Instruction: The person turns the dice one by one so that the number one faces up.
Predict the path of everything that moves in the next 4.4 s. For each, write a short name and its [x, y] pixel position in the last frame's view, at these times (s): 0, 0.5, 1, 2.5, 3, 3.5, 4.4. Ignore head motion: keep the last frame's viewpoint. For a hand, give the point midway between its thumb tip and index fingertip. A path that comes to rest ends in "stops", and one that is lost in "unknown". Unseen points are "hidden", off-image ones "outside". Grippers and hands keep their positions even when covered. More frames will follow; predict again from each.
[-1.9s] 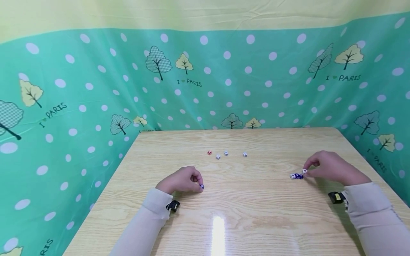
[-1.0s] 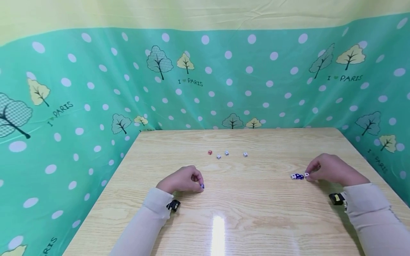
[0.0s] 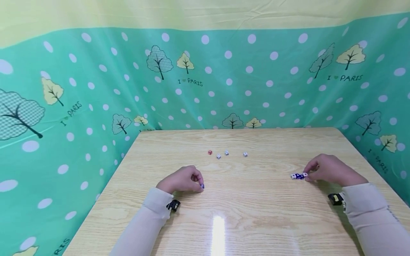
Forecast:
white die: [245, 154] [245, 154] [245, 154] [245, 154] [245, 154] [245, 155] [249, 163]
right hand: [305, 179] [305, 179] [300, 175] [255, 159] [247, 157] [244, 157] [249, 167]

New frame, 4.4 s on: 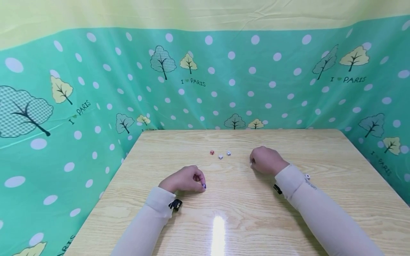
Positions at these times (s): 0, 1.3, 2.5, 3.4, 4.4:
white die: [251, 164] [260, 185] [262, 192] stops
right hand: [251, 168] [260, 188] [260, 196] stops

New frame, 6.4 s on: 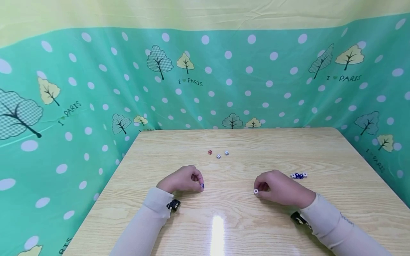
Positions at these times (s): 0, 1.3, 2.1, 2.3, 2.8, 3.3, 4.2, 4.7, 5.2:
white die: [256, 191] [257, 192] [258, 191] [259, 190] [267, 182] [280, 173] [306, 168] [310, 172] [310, 174]
right hand: [255, 195] [255, 196] [257, 195] [257, 193] [267, 186] [279, 176] [306, 172] [311, 175] [311, 177]

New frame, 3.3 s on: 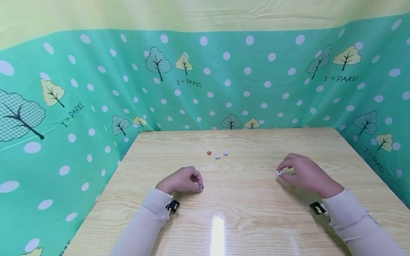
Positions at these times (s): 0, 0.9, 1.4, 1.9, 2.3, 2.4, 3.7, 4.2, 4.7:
white die: [279, 173] [305, 168] [308, 172] stops
right hand: [278, 176] [305, 172] [310, 175] [310, 177] [309, 178] [309, 178] [282, 162] [252, 159] [234, 157]

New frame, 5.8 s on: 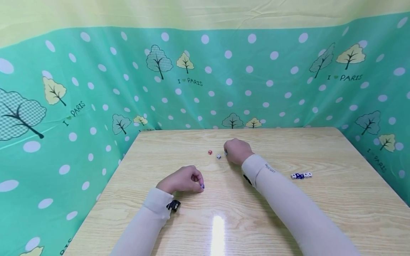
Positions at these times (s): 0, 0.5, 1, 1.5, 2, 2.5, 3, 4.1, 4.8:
white die: [226, 153] [228, 155] [237, 163] [245, 177] [253, 189] [255, 195] stops
right hand: [226, 155] [228, 156] [237, 166] [245, 179] [253, 191] [255, 198] stops

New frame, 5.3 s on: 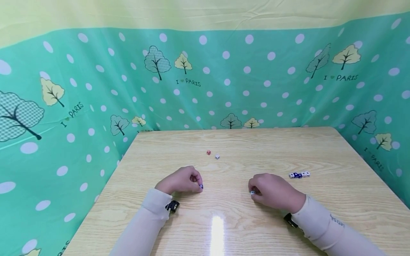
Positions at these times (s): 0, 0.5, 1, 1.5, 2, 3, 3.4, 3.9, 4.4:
white die: [252, 192] [252, 193] [248, 194] [248, 195] [249, 195] [250, 192] [259, 188] [272, 179] [282, 177]
right hand: [251, 196] [250, 197] [248, 199] [248, 199] [248, 199] [249, 196] [258, 192] [271, 183] [281, 181]

